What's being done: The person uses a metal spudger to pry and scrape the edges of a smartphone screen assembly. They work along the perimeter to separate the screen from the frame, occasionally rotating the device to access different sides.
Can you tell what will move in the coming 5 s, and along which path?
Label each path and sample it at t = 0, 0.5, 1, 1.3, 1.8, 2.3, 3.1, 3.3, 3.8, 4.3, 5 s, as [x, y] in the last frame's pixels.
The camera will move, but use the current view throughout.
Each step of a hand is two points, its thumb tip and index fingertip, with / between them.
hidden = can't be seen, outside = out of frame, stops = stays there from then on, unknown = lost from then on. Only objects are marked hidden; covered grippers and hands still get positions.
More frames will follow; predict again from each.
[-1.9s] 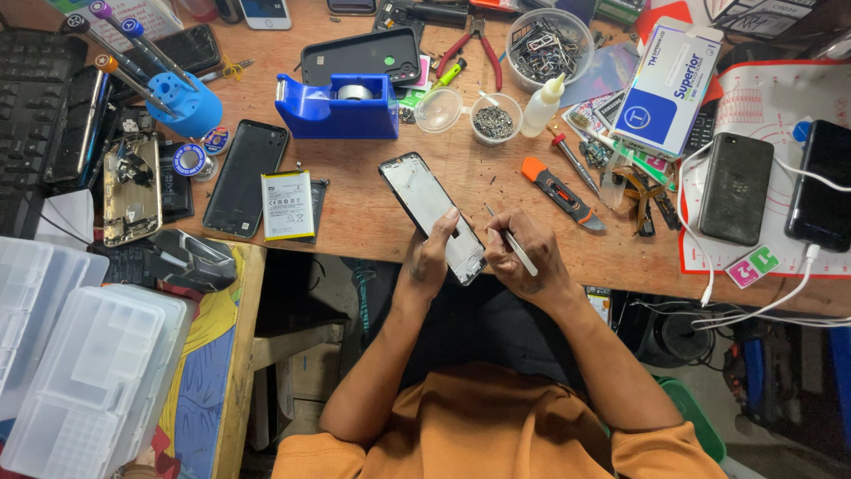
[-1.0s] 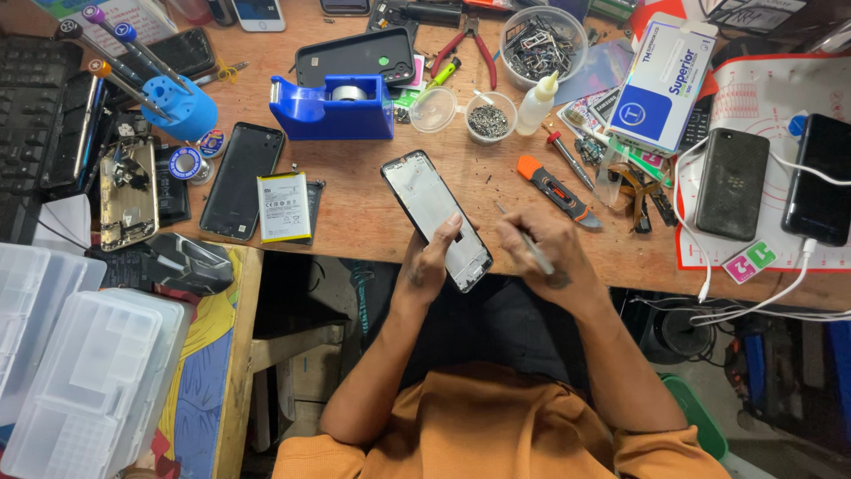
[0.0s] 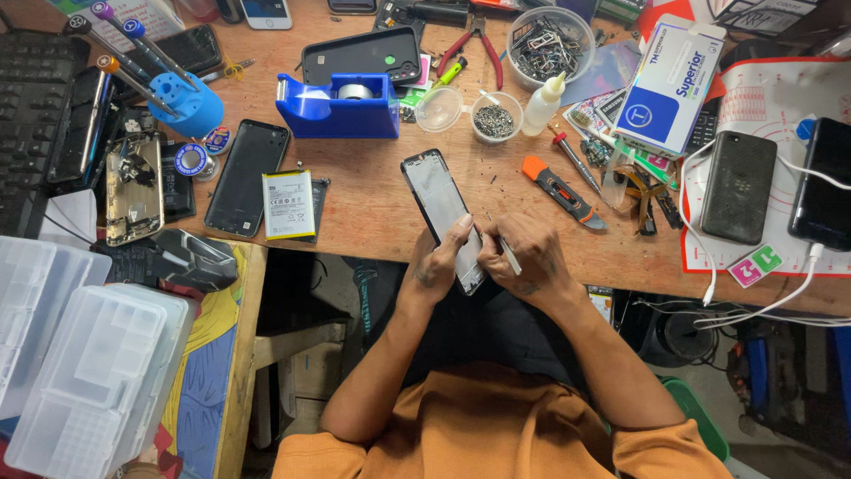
thin metal spudger: [507, 249] [535, 238] [529, 266] [522, 262] [520, 258] [530, 262] [503, 265] [506, 262] [529, 252] [529, 261] [510, 257]
left hand: [463, 217]/[472, 236] [447, 211]/[479, 222] [438, 211]/[471, 217] [468, 228]/[478, 225] [478, 231]/[483, 226] [446, 209]/[459, 205] [460, 213]/[461, 234] [454, 213]/[458, 230] [441, 210]/[453, 212] [434, 208]/[461, 209] [468, 226]/[471, 240]
right hand: [489, 236]/[490, 235] [513, 226]/[512, 235] [501, 253]/[499, 249] [495, 251]/[495, 251] [495, 257]/[496, 250] [499, 256]/[492, 252] [490, 254]/[499, 252] [490, 249]/[497, 250] [502, 244]/[509, 242] [500, 249]/[495, 247] [492, 248]/[496, 244]

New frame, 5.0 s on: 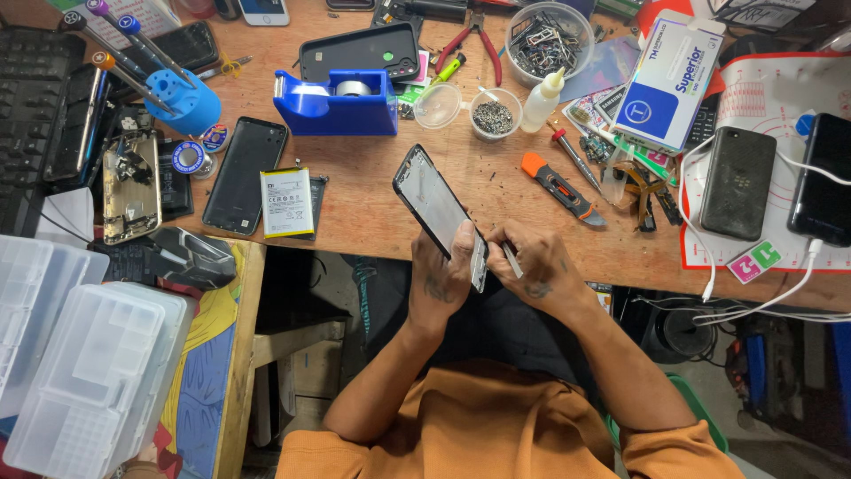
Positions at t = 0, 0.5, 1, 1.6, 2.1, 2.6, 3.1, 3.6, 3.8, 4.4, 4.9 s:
smartphone screen frame assembly: [440, 214] [432, 213] [426, 213] [441, 209] [459, 202] [459, 202] [457, 203] [420, 199] [421, 199] [395, 203] [383, 206]
thin metal spudger: [509, 255] [514, 253] [513, 256] [551, 242] [562, 249] [611, 256] [538, 223] [581, 205] stops
orange and black utility knife: [561, 189] [561, 189] [561, 189] [561, 189] [561, 189] [561, 189] [561, 189] [585, 169] stops
left hand: [467, 224]/[470, 239] [453, 220]/[460, 235] [449, 214]/[461, 238] [455, 218]/[452, 220] [483, 242]/[471, 212] [508, 286]/[479, 292] [494, 268]/[490, 238] [454, 258]/[427, 231] [454, 244]/[415, 203] [420, 251]/[375, 214] [408, 257]/[363, 222]
right hand: [491, 247]/[495, 242] [496, 242]/[500, 242] [494, 244]/[500, 244] [555, 221]/[525, 237] [572, 235]/[547, 256] [607, 234]/[588, 257] [545, 227]/[534, 209] [586, 218]/[570, 196] [511, 261]/[531, 224] [441, 278]/[439, 246] [427, 268]/[425, 231]

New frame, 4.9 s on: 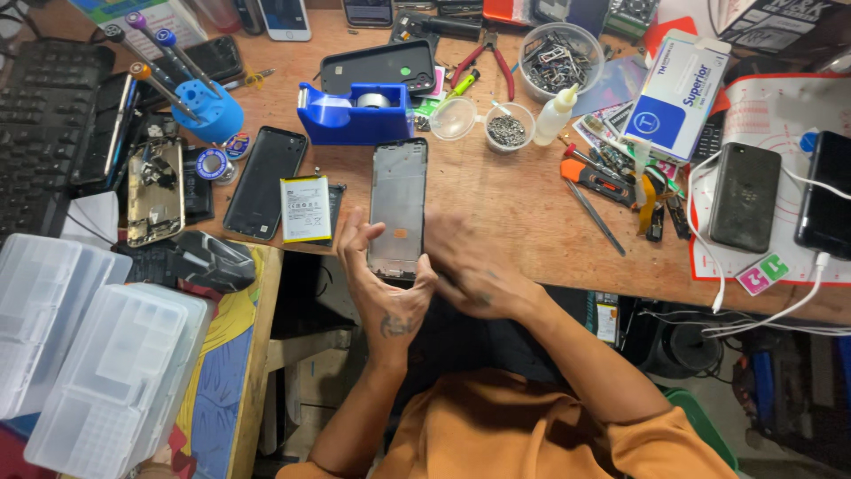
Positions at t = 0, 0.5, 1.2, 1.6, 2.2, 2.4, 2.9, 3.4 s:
smartphone screen frame assembly: [398, 209] [440, 207] [430, 204] [428, 203] [423, 205] [425, 208] stops
left hand: [420, 259]/[378, 224] [467, 261]/[430, 232] [412, 222]/[425, 203] [415, 222]/[425, 201] [415, 226]/[418, 199] [423, 227]/[427, 206] [433, 230]/[435, 209] [433, 232]/[432, 209]
right hand: [436, 271]/[435, 235] [466, 198]/[465, 198] [469, 249]/[459, 203] [486, 240]/[476, 227] [484, 241]/[472, 242] [525, 235]/[510, 229] [486, 253]/[489, 250] [507, 234]/[514, 249]

